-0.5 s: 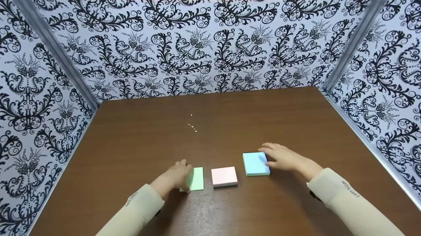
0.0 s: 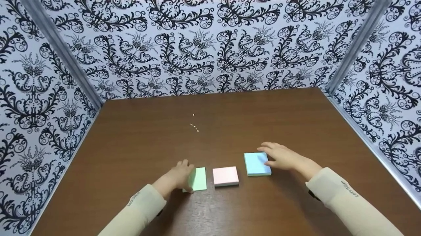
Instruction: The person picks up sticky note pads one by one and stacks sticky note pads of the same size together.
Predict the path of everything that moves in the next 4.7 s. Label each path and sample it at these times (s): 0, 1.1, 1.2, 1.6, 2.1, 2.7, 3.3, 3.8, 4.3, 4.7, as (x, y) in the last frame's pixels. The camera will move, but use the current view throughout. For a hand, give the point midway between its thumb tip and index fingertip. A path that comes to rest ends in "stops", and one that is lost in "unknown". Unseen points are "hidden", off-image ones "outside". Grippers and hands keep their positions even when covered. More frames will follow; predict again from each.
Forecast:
green sticky note pad: (195, 179) (195, 179) (195, 179) (194, 180) (193, 180) (192, 179) (190, 175) (237, 150) (259, 156) (257, 160)
left hand: (195, 183) (173, 176) (174, 176) (173, 174) (172, 174) (173, 174) (172, 174) (174, 172) (178, 173) (177, 174)
right hand: (263, 158) (198, 183) (197, 185) (198, 188) (196, 189) (194, 182) (193, 175) (237, 155) (260, 159) (257, 160)

